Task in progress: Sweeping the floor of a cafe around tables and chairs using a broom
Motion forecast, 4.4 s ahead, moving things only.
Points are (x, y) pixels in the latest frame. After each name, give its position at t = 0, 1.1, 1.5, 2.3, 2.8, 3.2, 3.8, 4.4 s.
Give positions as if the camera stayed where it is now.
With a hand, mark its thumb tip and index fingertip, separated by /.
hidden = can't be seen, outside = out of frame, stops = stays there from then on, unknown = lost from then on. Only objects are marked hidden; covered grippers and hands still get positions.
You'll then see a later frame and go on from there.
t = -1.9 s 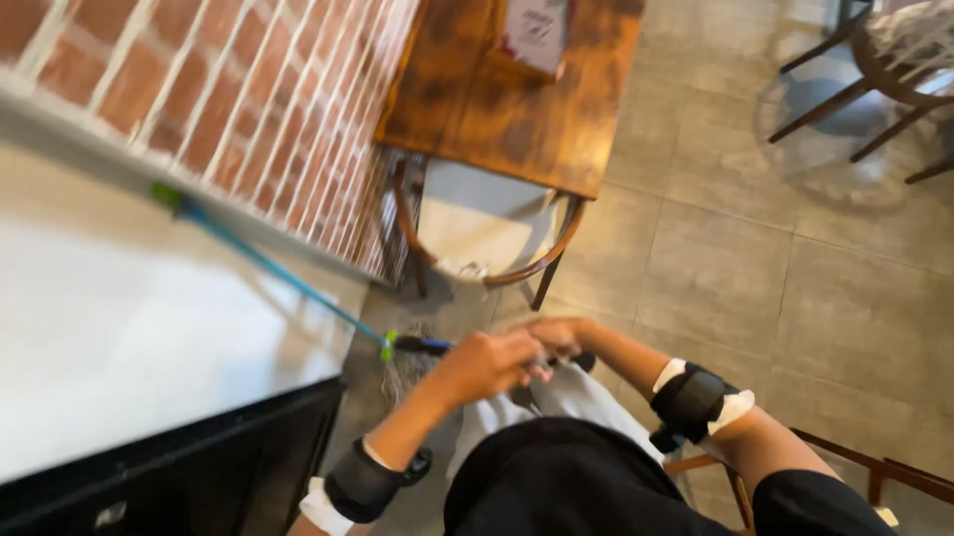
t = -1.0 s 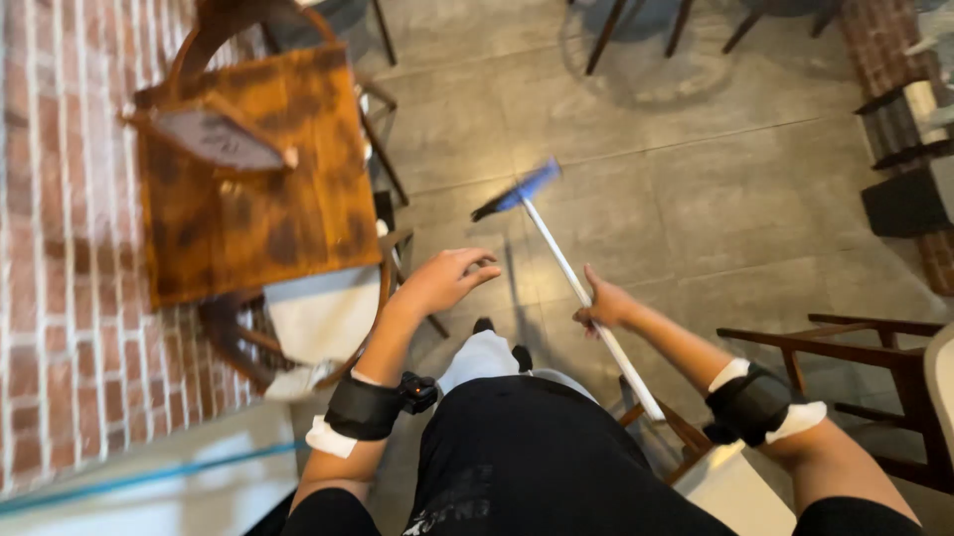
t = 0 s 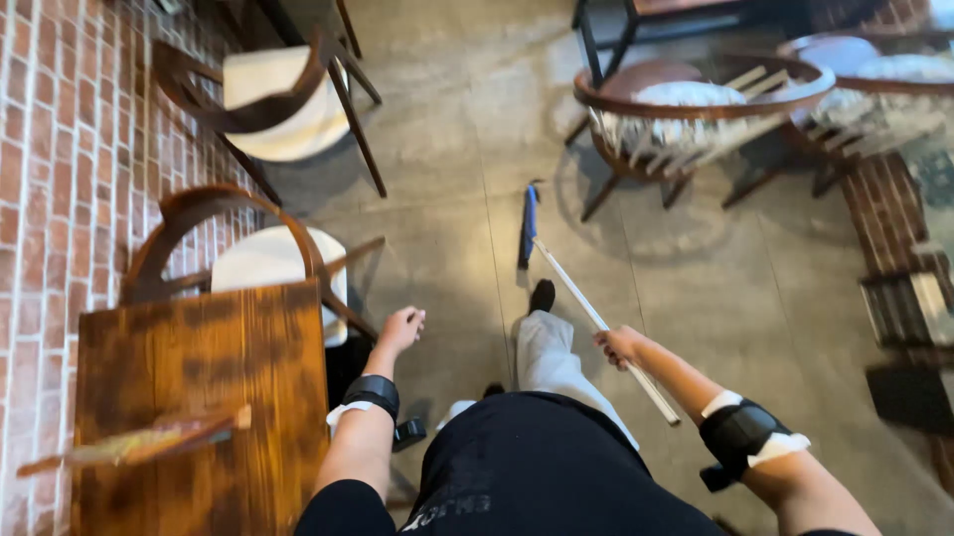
blue broom with white handle: (574, 292) outside outside outside outside outside outside outside
left hand: (424, 309)/(425, 318) (379, 56)/(385, 61) outside outside outside outside outside outside
right hand: (596, 337)/(596, 346) outside outside outside outside outside outside outside

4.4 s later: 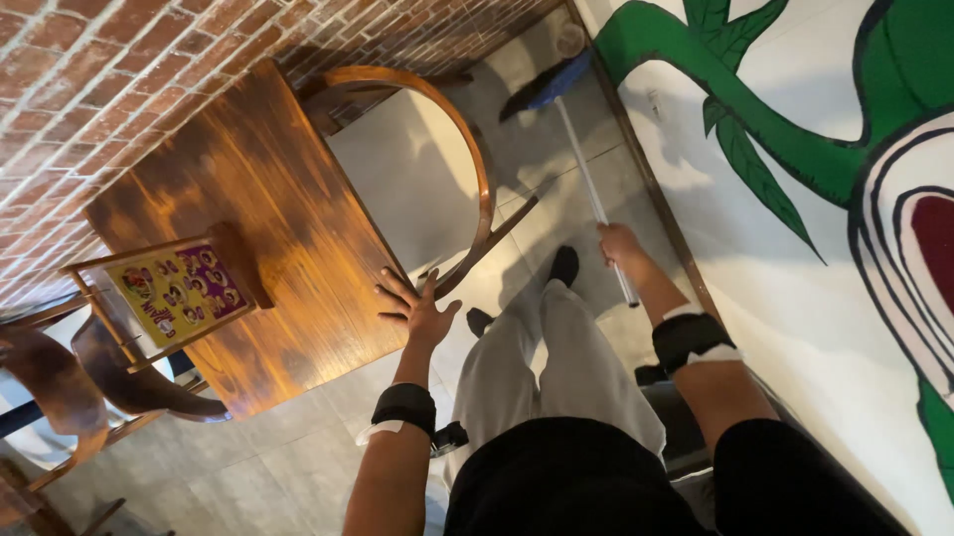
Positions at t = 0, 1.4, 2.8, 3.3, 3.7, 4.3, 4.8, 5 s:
blue broom with white handle: (583, 164) (573, 153) (623, 338) (603, 402) (598, 362) (605, 425) (576, 431) (540, 466)
left hand: (462, 304)/(433, 271) (462, 307)/(440, 276) (450, 318)/(436, 298) (477, 361)/(475, 331) (470, 361)/(465, 335) (470, 367)/(466, 349) (484, 387)/(484, 361) (492, 390)/(487, 361)
right hand: (598, 223)/(597, 234) (611, 225)/(618, 227) (627, 420)/(624, 430) (572, 478)/(554, 485) (552, 425)/(546, 427) (554, 497)/(559, 489) (532, 476)/(530, 473) (490, 514)/(488, 514)

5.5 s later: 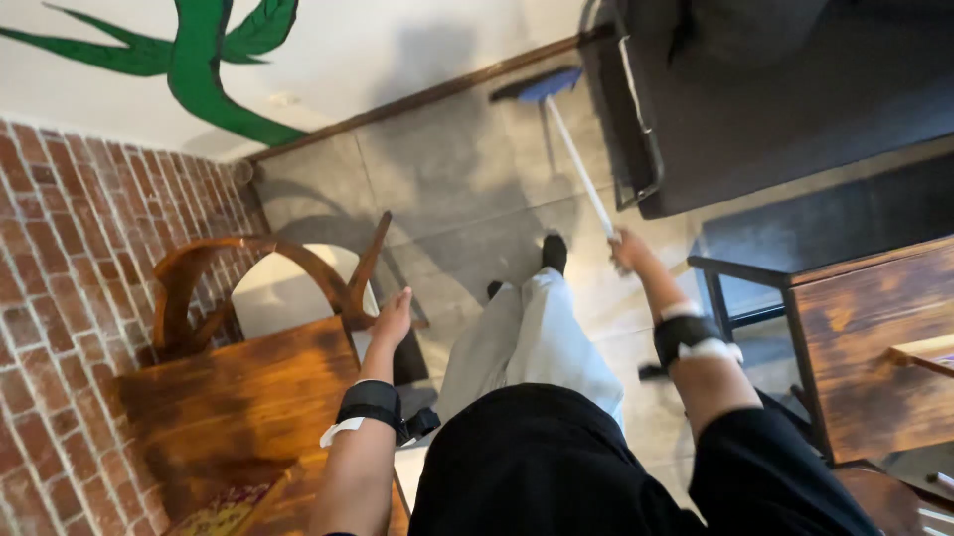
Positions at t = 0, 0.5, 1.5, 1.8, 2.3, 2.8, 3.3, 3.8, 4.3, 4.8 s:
blue broom with white handle: (578, 164) (595, 194) (625, 368) (507, 304) (563, 358) (650, 448) (614, 346) (628, 470) (605, 429) (567, 283)
left hand: (408, 288)/(406, 293) (410, 321)/(405, 322) (512, 391)/(503, 382) (451, 421)/(443, 412) (423, 439)/(400, 409) (432, 426)/(409, 399) (413, 427)/(393, 404) (411, 426)/(398, 408) (410, 419)/(391, 408) (433, 349)/(434, 349)
right hand: (607, 240)/(613, 230) (638, 282)/(638, 255) (692, 459)/(707, 462) (567, 355)/(565, 326) (634, 433)/(627, 411) outside/(697, 533) (631, 424)/(636, 405) outside (650, 525)/(654, 514) (611, 349)/(617, 341)

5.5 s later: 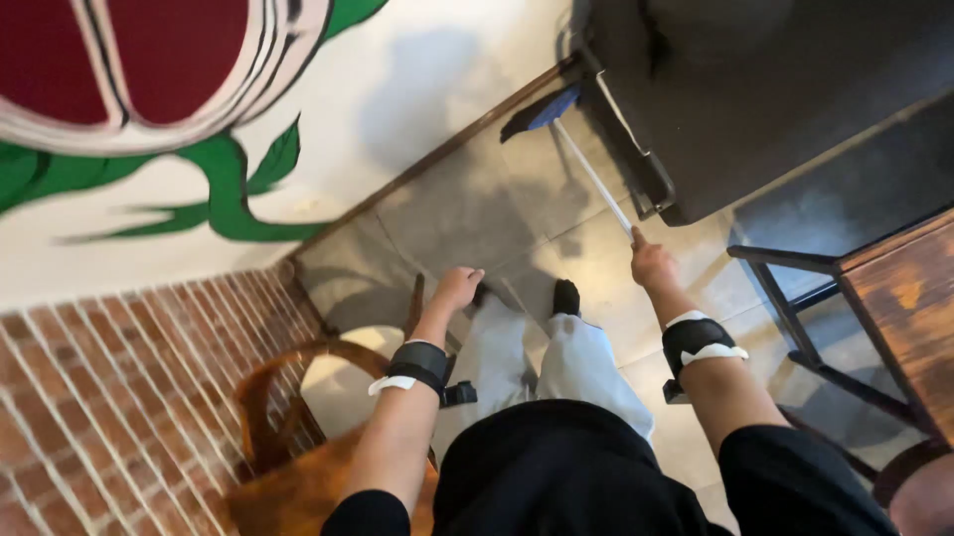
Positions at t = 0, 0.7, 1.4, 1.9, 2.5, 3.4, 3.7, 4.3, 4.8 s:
blue broom with white handle: (592, 174) (565, 285) (564, 239) (542, 367) (679, 392) (823, 282) (953, 203) outside outside
left hand: (484, 270)/(476, 279) (452, 169)/(442, 169) (395, 156)/(385, 162) (457, 196)/(457, 193) (558, 239)/(549, 230) (743, 176)/(720, 183) (787, 105)/(765, 116) (809, 25)/(790, 46) (763, 59)/(749, 75)
right hand: (633, 242)/(636, 224) (535, 374)/(550, 362) (537, 315)/(549, 302) (506, 441)/(518, 437) (644, 471)/(637, 475) (774, 340)/(766, 349) (882, 246)/(854, 260) outside outside

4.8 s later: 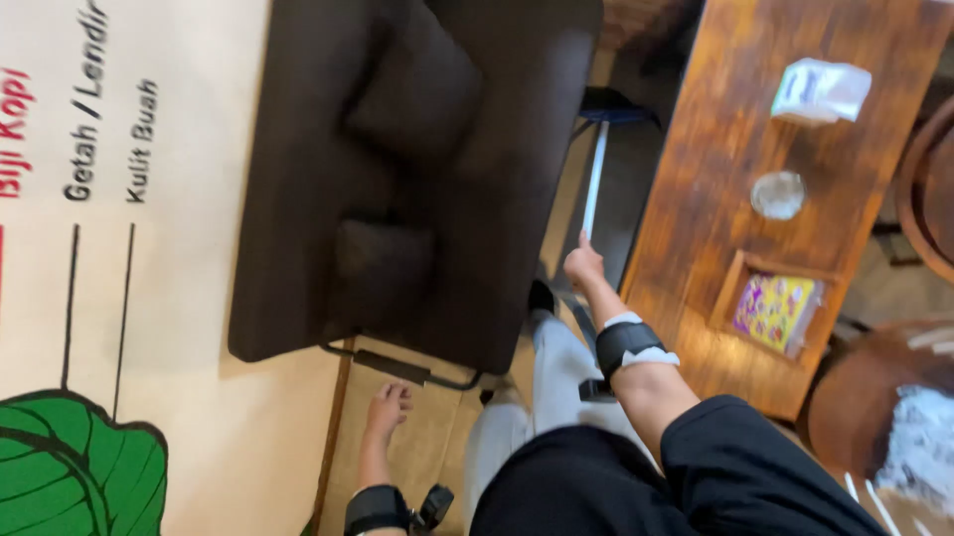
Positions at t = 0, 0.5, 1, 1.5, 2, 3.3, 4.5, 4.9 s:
blue broom with white handle: (595, 179) (605, 186) (619, 224) (562, 349) (563, 408) outside outside (389, 485)
left hand: (403, 380)/(408, 386) (396, 394)/(404, 399) (385, 428)/(391, 431) (367, 492)/(373, 497) (408, 523)/(413, 526) outside outside outside
right hand: (577, 259)/(586, 230) (595, 232)/(598, 232) (595, 269)/(606, 261) (538, 395)/(550, 380) (580, 456)/(574, 453) outside (565, 532)/(550, 513) (458, 481)/(458, 469)

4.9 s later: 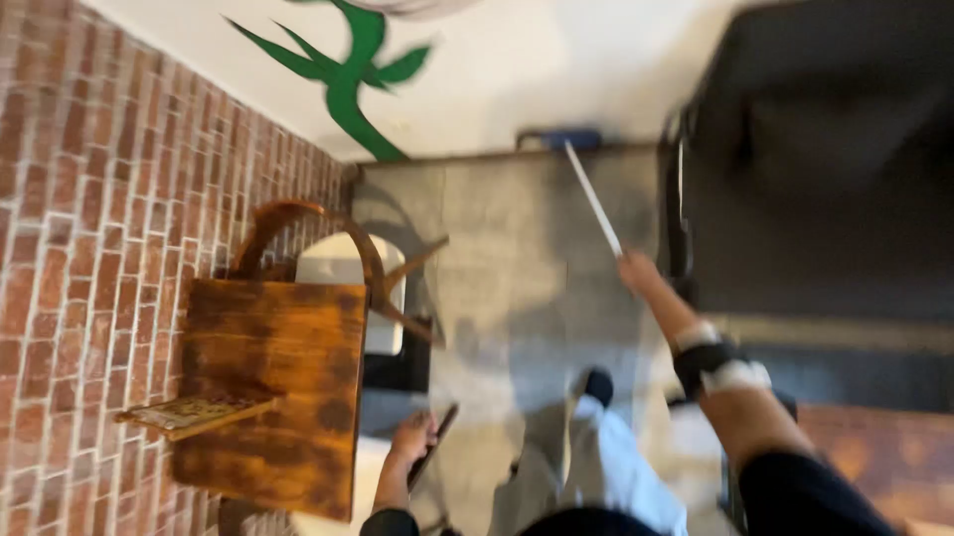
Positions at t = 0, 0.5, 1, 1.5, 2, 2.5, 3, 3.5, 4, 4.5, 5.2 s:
blue broom with white handle: (593, 199) (610, 236) (560, 218) (396, 148) (460, 140) (577, 171) (601, 182) (615, 269) (621, 445) (653, 530) outside
left hand: (431, 412)/(434, 423) (420, 350)/(423, 356) (413, 267)/(419, 270) (325, 182)/(335, 190) (319, 144)/(328, 154) (366, 128)/(373, 140) (404, 207)/(408, 215) (404, 273)/(410, 276) (402, 383)/(408, 386) (407, 457)/(411, 459) outside
right hand: (619, 270)/(621, 268) (656, 293)/(660, 292) (617, 251)/(618, 245) (435, 151)/(436, 154) (507, 148)/(510, 146) (601, 219)/(612, 220) (608, 241)/(613, 248) (640, 328)/(647, 322) outside outside outside

